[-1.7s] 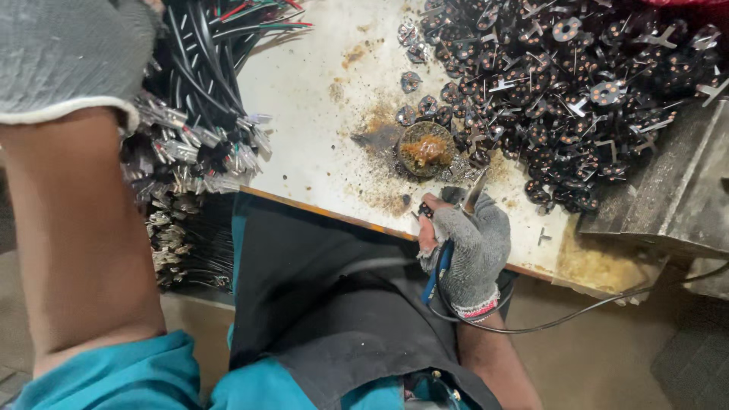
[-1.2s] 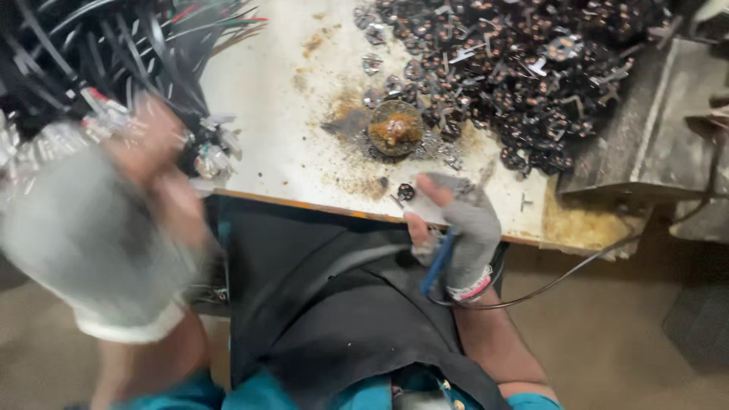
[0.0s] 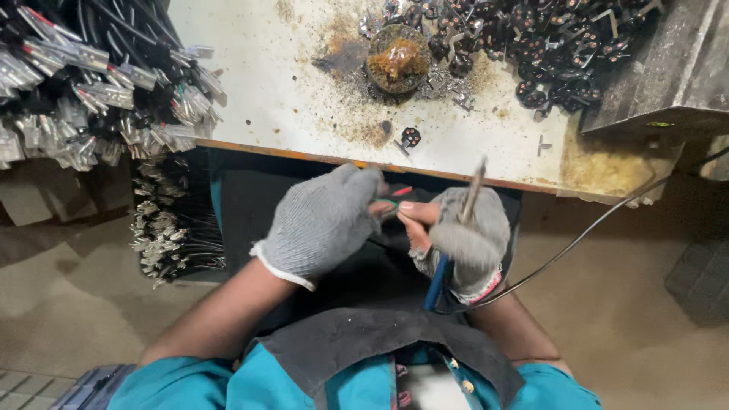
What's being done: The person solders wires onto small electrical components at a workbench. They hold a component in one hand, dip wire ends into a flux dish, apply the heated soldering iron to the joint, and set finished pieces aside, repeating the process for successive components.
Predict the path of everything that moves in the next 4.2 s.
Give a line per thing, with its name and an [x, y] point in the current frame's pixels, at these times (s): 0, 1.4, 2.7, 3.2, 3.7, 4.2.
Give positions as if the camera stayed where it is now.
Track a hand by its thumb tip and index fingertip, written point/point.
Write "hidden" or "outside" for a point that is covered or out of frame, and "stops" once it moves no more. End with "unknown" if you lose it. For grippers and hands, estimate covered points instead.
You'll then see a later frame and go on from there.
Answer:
blue-handled soldering iron: [454, 241] [479, 210] [453, 179] [461, 215] [458, 226] [454, 232]
black cable with colored wires and clear plug: [382, 200] [377, 203] [363, 164] [376, 174] [383, 177] [388, 177]
left hand: [386, 213]/[379, 187] [391, 205]/[381, 198] [383, 171]/[370, 165] [392, 177]/[380, 168] [392, 183]/[388, 158] [393, 184]/[390, 162]
right hand: [406, 216]/[407, 209] [412, 202]/[417, 196] [390, 187]/[410, 145] [427, 213]/[442, 188] [430, 213]/[434, 195] [426, 220]/[422, 199]

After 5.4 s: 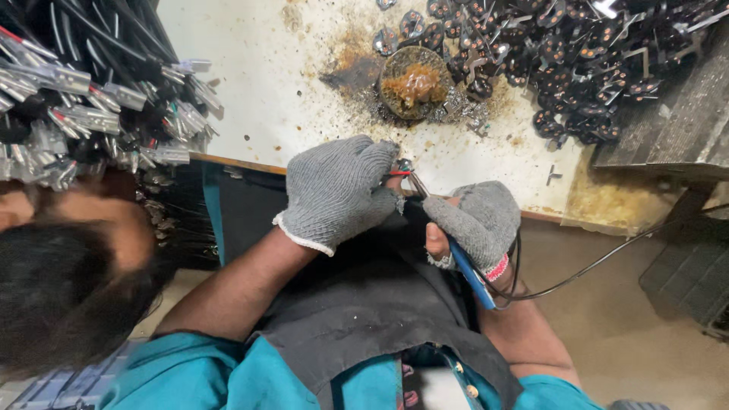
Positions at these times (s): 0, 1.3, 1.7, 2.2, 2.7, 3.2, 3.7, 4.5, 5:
blue-handled soldering iron: [450, 238] [467, 178] [477, 184] [484, 186] [489, 200] [505, 177] [498, 181] [485, 191] [456, 200]
black cable with colored wires and clear plug: [388, 174] [390, 175] [388, 176] [381, 172] [380, 179] [355, 89] [354, 94] [354, 185] [386, 222]
small black contact disc: [403, 166] [411, 167] [412, 164] [412, 130] [400, 137] [367, 28] [370, 22] [406, 157] [424, 221]
left hand: [395, 182]/[387, 165] [397, 185]/[387, 171] [400, 193]/[389, 168] [399, 181]/[391, 176] [406, 191]/[391, 181] [380, 101]/[367, 92] [385, 103]/[369, 98] [371, 210]/[362, 200] [397, 230]/[378, 215]
right hand: [429, 220]/[430, 207] [428, 162]/[465, 129] [408, 174]/[425, 166] [421, 179]/[446, 162] [425, 188]/[447, 189] [447, 152]/[494, 151] [440, 158]/[494, 151] [413, 184]/[441, 163] [406, 194]/[414, 178]

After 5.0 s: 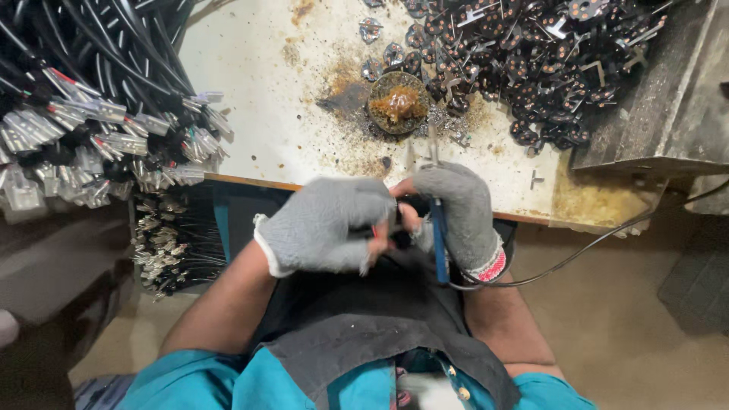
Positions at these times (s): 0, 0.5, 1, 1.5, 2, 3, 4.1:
blue-handled soldering iron: [437, 207] [434, 202] [433, 202] [447, 240] [435, 248] [445, 251] [447, 245]
black cable with colored wires and clear plug: [376, 230] [368, 191] [371, 190] [374, 188] [377, 191] [379, 190] [379, 185]
small black contact disc: [398, 219] [388, 180] [391, 178] stops
left hand: [385, 236]/[368, 224] [380, 198]/[370, 184] [384, 193]/[374, 178] [385, 186]/[377, 178] [387, 189]/[378, 179] [391, 188]/[384, 175] [390, 186]/[385, 170]
right hand: [393, 205]/[399, 190] [389, 196]/[401, 171] [398, 190]/[399, 167] [419, 232]/[428, 207] [417, 237]/[413, 219] [422, 236]/[419, 224] [421, 228]/[426, 212]

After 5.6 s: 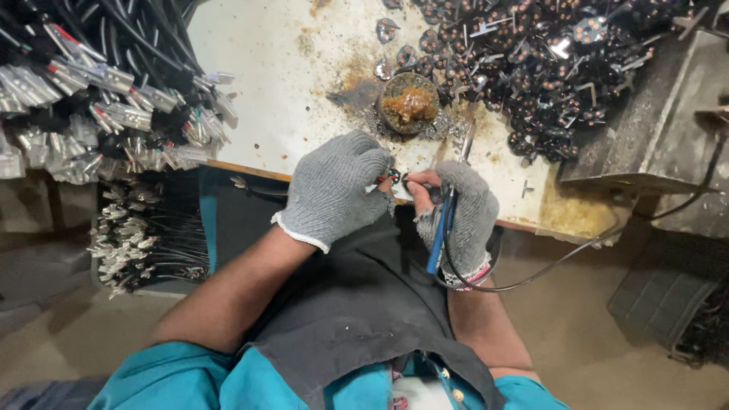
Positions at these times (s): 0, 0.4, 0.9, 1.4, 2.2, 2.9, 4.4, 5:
blue-handled soldering iron: [451, 199] [444, 199] [450, 196] [428, 219] [446, 204] [432, 201] [428, 199] [446, 246]
black cable with colored wires and clear plug: [378, 182] [378, 184] [382, 176] [382, 177] [379, 185] [362, 191] [375, 185] [374, 184]
small black contact disc: [408, 182] [404, 190] [410, 177] [423, 167] hidden hidden hidden [416, 172]
left hand: [386, 182]/[384, 166] [387, 182]/[384, 169] [388, 177]/[385, 166] [384, 175]/[380, 169] [389, 195]/[382, 178] [376, 195]/[373, 179] [388, 188]/[379, 172] [387, 186]/[382, 168]
right hand: [413, 183]/[434, 173] [410, 186]/[413, 180] [421, 176]/[423, 172] [407, 195]/[400, 191] [386, 201]/[400, 174] [391, 191]/[405, 178] [382, 186]/[392, 166] [417, 234]/[425, 213]

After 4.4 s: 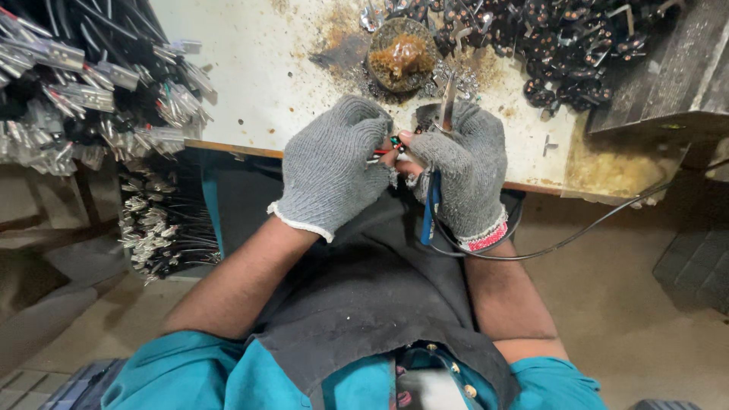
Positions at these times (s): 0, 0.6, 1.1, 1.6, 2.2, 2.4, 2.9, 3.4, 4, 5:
blue-handled soldering iron: [437, 165] [460, 216] [454, 218] [452, 219] [472, 151] [472, 151] [483, 157] [462, 162] [449, 165] [445, 139]
black cable with colored wires and clear plug: [378, 154] [377, 153] [378, 155] [378, 154] [378, 153] [379, 153] [379, 153] [379, 155] [378, 148] [375, 137]
small black contact disc: hidden [424, 136] [424, 136] [424, 136] [418, 133] [421, 134] [423, 153] [411, 154] hidden hidden
left hand: [393, 156]/[382, 139] [392, 154]/[385, 134] [394, 159]/[386, 133] [394, 156]/[386, 130] [394, 154]/[383, 140] [395, 152]/[385, 135] [395, 155]/[385, 137] [395, 155]/[384, 141] [392, 150]/[376, 143] [389, 142]/[371, 130]
right hand: [385, 155]/[394, 130] [427, 205]/[435, 181] [424, 200]/[428, 182] [419, 201]/[426, 190] [417, 136]/[471, 109] [422, 138]/[466, 113] [426, 150]/[480, 125] [412, 146]/[446, 131] [408, 139]/[444, 116] [402, 125]/[440, 88]

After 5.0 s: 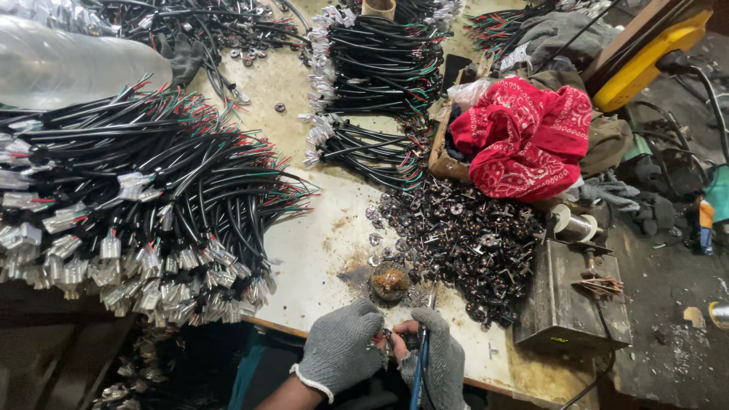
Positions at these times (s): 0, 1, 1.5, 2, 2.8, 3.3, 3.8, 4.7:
blue-handled soldering iron: [425, 347] [426, 366] [436, 357] [422, 334] [418, 351] [416, 351] [412, 349] [419, 320]
black cable with colored wires and clear plug: [375, 341] [380, 336] [363, 242] [347, 148] stops
black cable with colored wires and clear plug: hidden hidden hidden hidden [250, 211] [265, 210] [289, 191] [490, 372]
left hand: [386, 343]/[374, 333] [381, 345]/[374, 333] [350, 274]/[342, 271] [416, 334]/[407, 333] [260, 226]/[240, 212] [276, 233]/[261, 222] [284, 237]/[278, 209] [414, 385]/[448, 366]
right hand: [394, 335]/[419, 311] [387, 352]/[402, 327] [391, 344]/[414, 323] [402, 349]/[398, 324] [385, 338]/[408, 322] [384, 336]/[403, 322] [382, 333]/[405, 319] [378, 329]/[399, 318]

